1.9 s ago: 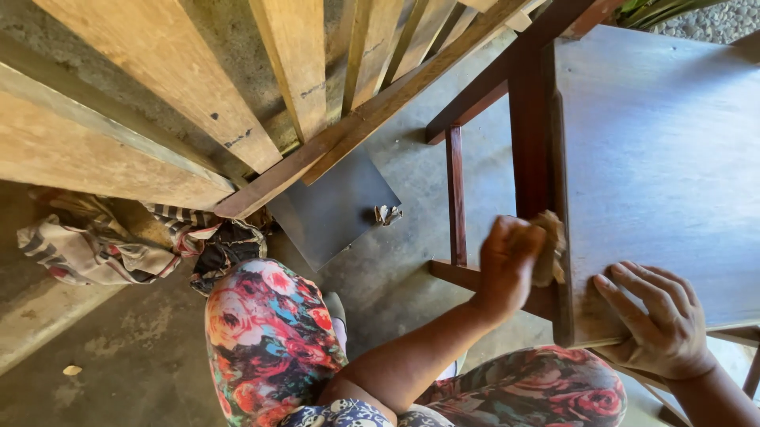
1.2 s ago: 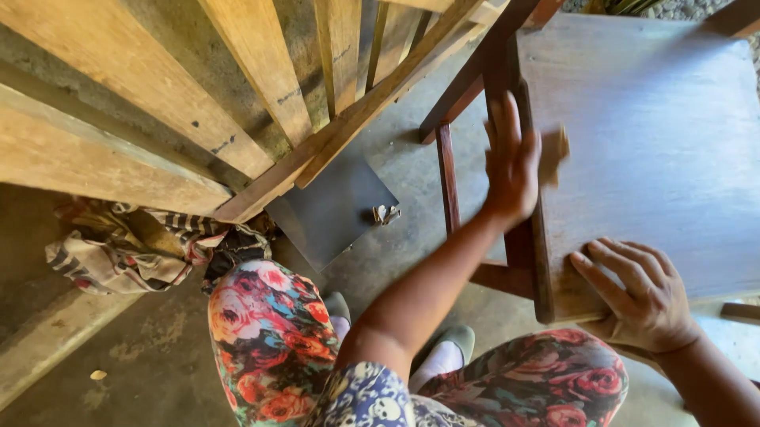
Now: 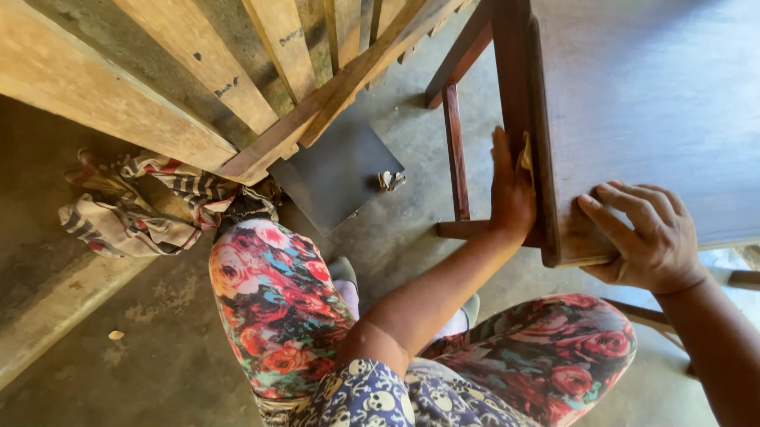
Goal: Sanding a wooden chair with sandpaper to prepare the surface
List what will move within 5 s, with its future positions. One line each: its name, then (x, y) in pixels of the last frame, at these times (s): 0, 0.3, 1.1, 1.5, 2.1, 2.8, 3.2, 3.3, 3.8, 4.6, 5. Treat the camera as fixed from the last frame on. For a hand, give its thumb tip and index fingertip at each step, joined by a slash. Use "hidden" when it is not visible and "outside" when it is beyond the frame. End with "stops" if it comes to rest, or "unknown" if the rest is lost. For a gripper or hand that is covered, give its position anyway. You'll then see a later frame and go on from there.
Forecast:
wooden chair: (635, 125) (629, 121) (613, 126) (605, 130) (598, 136) (594, 142) (597, 142) (600, 139) (595, 136) (616, 128) (617, 133)
folded brown sandpaper: (526, 158) (544, 259) (490, 222) (472, 210) (499, 215) (453, 210) (463, 208) (467, 208) (489, 203) (500, 207) (478, 206)
left hand: (527, 161)/(511, 135) (542, 247)/(540, 207) (485, 225)/(482, 207) (483, 228)/(483, 211) (507, 247)/(497, 209) (454, 215)/(457, 208) (444, 217)/(454, 214) (444, 215)/(447, 210) (495, 240)/(483, 203) (484, 192)/(512, 212) (474, 201)/(486, 211)
right hand: (573, 238)/(583, 197) (569, 239)/(588, 196) (570, 240)/(593, 197) (577, 236)/(593, 197) (569, 235)/(594, 199) (585, 254)/(606, 204) (586, 260)/(605, 212) (586, 259)/(604, 215) (567, 239)/(589, 202) (571, 235)/(588, 191) (568, 228)/(583, 188)

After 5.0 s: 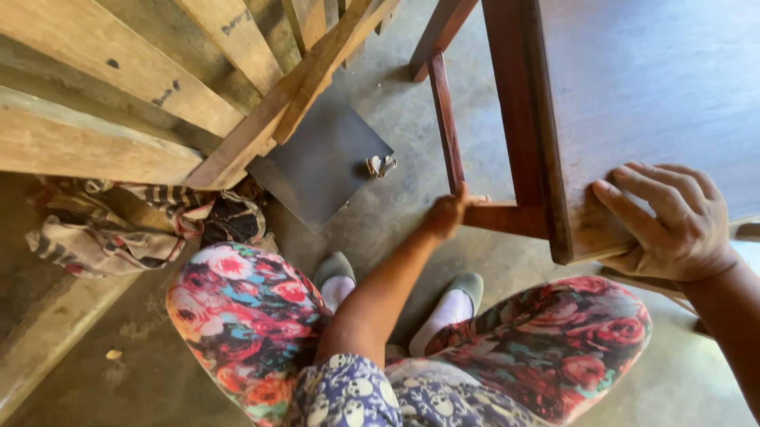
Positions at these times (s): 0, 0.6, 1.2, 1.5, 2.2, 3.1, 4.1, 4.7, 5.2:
wooden chair: (635, 119) (629, 111) (635, 109) (631, 102) (628, 118) (621, 110) (610, 77) (635, 78) (680, 100)
folded brown sandpaper: (477, 199) (507, 193) (490, 197) (480, 192) (507, 199) (496, 201) hidden hidden hidden
left hand: (473, 195)/(486, 202) (497, 185)/(510, 204) (480, 186)/(508, 201) (490, 184)/(520, 199) (498, 198)/(514, 210) (493, 215)/(509, 202) (512, 20)/outside (519, 164)/(505, 113) (505, 166)/(521, 156)
right hand: (583, 229)/(598, 184) (582, 222)/(598, 179) (584, 223)/(601, 179) (585, 225)/(603, 180) (580, 223)/(601, 182) (576, 225)/(601, 180) (581, 236)/(601, 184) (580, 246)/(598, 194) (617, 244)/(670, 169)

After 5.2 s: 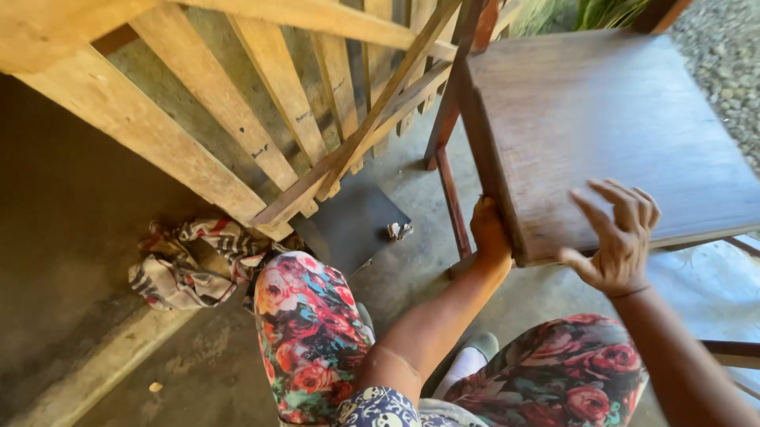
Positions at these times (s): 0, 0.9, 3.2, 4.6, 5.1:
wooden chair: (588, 148) (576, 143) (533, 139) (589, 158) (600, 115)
folded brown sandpaper: hidden (424, 147) (407, 146) (548, 289) (636, 246)
left hand: (489, 203)/(501, 197) (425, 162)/(435, 166) (407, 144)/(415, 141) outside (489, 11)/outside
right hand: (555, 240)/(580, 187) (547, 179)/(562, 125) (547, 265)/(539, 212) (519, 272)/(546, 261) (648, 248)/(652, 228)

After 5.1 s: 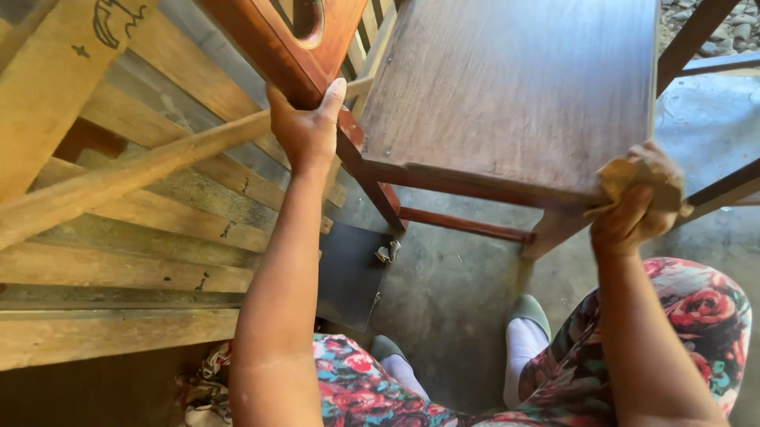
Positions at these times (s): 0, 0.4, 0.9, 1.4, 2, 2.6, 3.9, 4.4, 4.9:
wooden chair: (499, 101) (485, 103) (483, 114) (492, 114) (490, 120) (491, 127) (490, 123) (471, 136) (457, 122)
folded brown sandpaper: (635, 187) (453, 239) (391, 227) (386, 222) (393, 226) (382, 223) (384, 223) (442, 238) (407, 228)
left hand: (336, 85)/(300, 76) (341, 110)/(287, 100) (331, 115)/(283, 109) (334, 110)/(287, 102) (333, 115)/(286, 106) (334, 119)/(286, 109) (326, 118)/(278, 105) (336, 130)/(301, 117) (345, 128)/(298, 114)
right hand: (648, 184)/(637, 158) (459, 227)/(464, 225) (373, 246)/(383, 214) (367, 245)/(383, 202) (380, 236)/(387, 210) (374, 228)/(376, 206) (381, 228)/(374, 210) (449, 255)/(435, 241) (421, 249)/(410, 222)

